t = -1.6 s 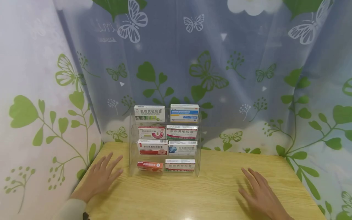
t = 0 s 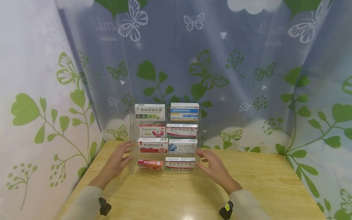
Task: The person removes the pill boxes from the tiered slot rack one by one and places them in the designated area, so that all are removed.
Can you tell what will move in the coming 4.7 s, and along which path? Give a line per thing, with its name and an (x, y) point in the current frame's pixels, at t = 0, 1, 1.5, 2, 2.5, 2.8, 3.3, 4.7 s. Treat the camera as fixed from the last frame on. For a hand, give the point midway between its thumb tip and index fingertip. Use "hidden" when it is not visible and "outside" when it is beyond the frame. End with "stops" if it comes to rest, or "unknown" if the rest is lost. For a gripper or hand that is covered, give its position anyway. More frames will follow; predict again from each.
white, pink and green pill box: (180, 164) (177, 164) (177, 160) (178, 158) (177, 172) (177, 181) (177, 188) (177, 189)
right hand: (194, 155) (185, 159) (186, 154) (188, 153) (187, 164) (186, 170) (187, 176) (185, 167)

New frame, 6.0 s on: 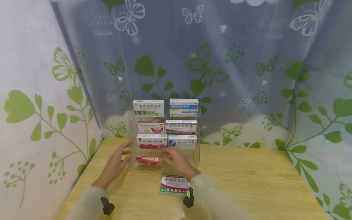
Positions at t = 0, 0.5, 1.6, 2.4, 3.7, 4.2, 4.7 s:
small red-orange pill box: (149, 161) (148, 160) (169, 155) (208, 173) (208, 187) stops
right hand: (162, 154) (157, 157) (179, 149) (215, 162) (213, 175) (212, 175) (213, 154)

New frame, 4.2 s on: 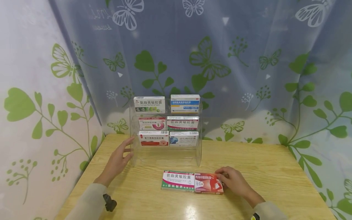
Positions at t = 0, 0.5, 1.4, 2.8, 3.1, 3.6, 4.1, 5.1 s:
white pill box with blue head picture: (184, 139) (184, 139) (183, 139) (186, 133) (203, 137) (225, 154) (238, 173) (239, 184)
right hand: (214, 171) (215, 150) (192, 133) (194, 128) (210, 131) (232, 144) (242, 161) (240, 172)

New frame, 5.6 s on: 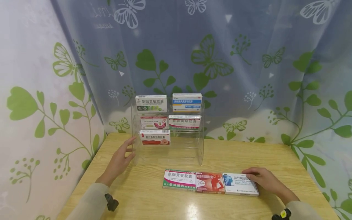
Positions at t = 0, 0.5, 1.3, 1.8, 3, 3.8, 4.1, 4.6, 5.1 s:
white pill box with red band: (155, 137) (155, 137) (155, 137) (155, 137) (153, 139) (163, 131) (178, 133) (221, 137) (254, 158)
right hand: (240, 170) (239, 153) (200, 132) (181, 130) (165, 135) (176, 126) (191, 126) (234, 130) (265, 147)

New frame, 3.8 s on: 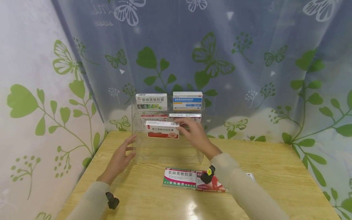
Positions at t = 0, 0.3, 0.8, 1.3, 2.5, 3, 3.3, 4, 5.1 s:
white pill box with red band: (163, 130) (178, 131) (221, 135) (254, 157) (272, 183) (271, 183) (271, 183) (276, 180) (276, 180)
right hand: (176, 124) (191, 125) (235, 129) (266, 145) (277, 167) (276, 171) (276, 170) (267, 146) (211, 113)

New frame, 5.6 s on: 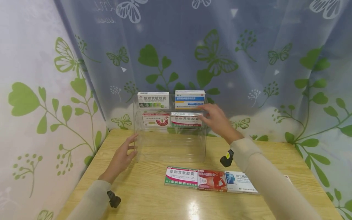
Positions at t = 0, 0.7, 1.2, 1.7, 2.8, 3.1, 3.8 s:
white, pink and green pill box: (186, 120) (184, 119) (186, 111) (187, 134) (180, 199) stops
right hand: (196, 112) (192, 114) (194, 106) (196, 128) (187, 184) (187, 186) (188, 189)

